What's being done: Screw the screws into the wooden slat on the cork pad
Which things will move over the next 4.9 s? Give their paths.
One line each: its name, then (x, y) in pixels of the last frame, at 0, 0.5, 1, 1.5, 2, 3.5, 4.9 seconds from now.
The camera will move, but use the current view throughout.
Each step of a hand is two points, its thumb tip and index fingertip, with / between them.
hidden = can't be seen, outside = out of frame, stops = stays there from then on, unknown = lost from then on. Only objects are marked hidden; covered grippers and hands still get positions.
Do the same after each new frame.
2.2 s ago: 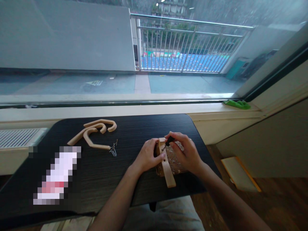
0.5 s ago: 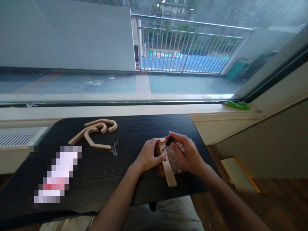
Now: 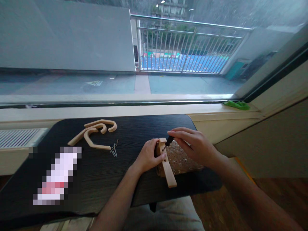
right hand: (176, 138)/(166, 135) (176, 137)/(165, 135) (176, 138)/(166, 135) (175, 138)/(168, 135) (174, 138)/(168, 136) (167, 143)/(163, 145) (168, 144)/(163, 141)

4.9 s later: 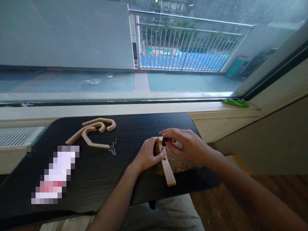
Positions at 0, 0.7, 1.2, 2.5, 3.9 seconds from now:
right hand: (167, 143)/(162, 139) (168, 141)/(164, 139) (167, 141)/(162, 140) (165, 143)/(162, 138) (169, 139)/(168, 142)

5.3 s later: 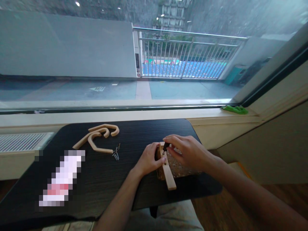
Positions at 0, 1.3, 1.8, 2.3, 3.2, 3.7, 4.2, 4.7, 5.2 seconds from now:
right hand: (168, 148)/(164, 145) (165, 147)/(161, 138) (168, 145)/(164, 134) (170, 145)/(166, 136) (168, 146)/(165, 137) (171, 146)/(168, 137) (170, 145)/(167, 139) (166, 146)/(164, 138) (166, 145)/(162, 140)

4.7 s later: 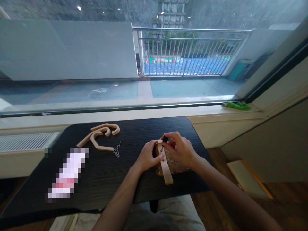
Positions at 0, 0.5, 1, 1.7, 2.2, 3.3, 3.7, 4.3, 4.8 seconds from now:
right hand: (164, 143)/(163, 136) (164, 142)/(160, 138) (165, 143)/(157, 137) (164, 142)/(157, 137) (167, 142)/(160, 136) (166, 143)/(160, 135) (167, 143)/(159, 135) (162, 145)/(152, 136) (162, 144)/(153, 135)

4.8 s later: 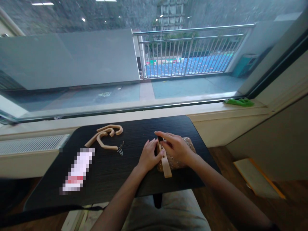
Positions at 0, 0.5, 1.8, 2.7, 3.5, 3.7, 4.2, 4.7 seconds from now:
right hand: (162, 142)/(153, 133) (165, 140)/(155, 132) (166, 139)/(157, 133) (167, 139)/(158, 133) (167, 139)/(161, 134) stops

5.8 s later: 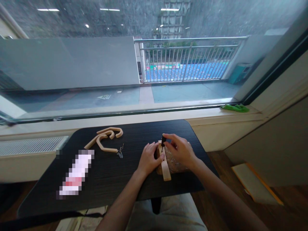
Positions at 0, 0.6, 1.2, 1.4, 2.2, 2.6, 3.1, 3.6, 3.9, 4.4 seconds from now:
left hand: (161, 154)/(160, 145) (161, 154)/(160, 145) (162, 154)/(160, 145) (163, 154)/(161, 145) (169, 137)/(170, 135) (170, 142)/(171, 135) (169, 141)/(167, 137) (166, 140)/(166, 137) (165, 139)/(167, 137) (164, 138)/(167, 134)
right hand: (166, 141)/(161, 137) (168, 142)/(162, 136) (169, 143)/(163, 136) (167, 143)/(163, 136) (177, 147)/(176, 140) (189, 153)/(187, 148) stops

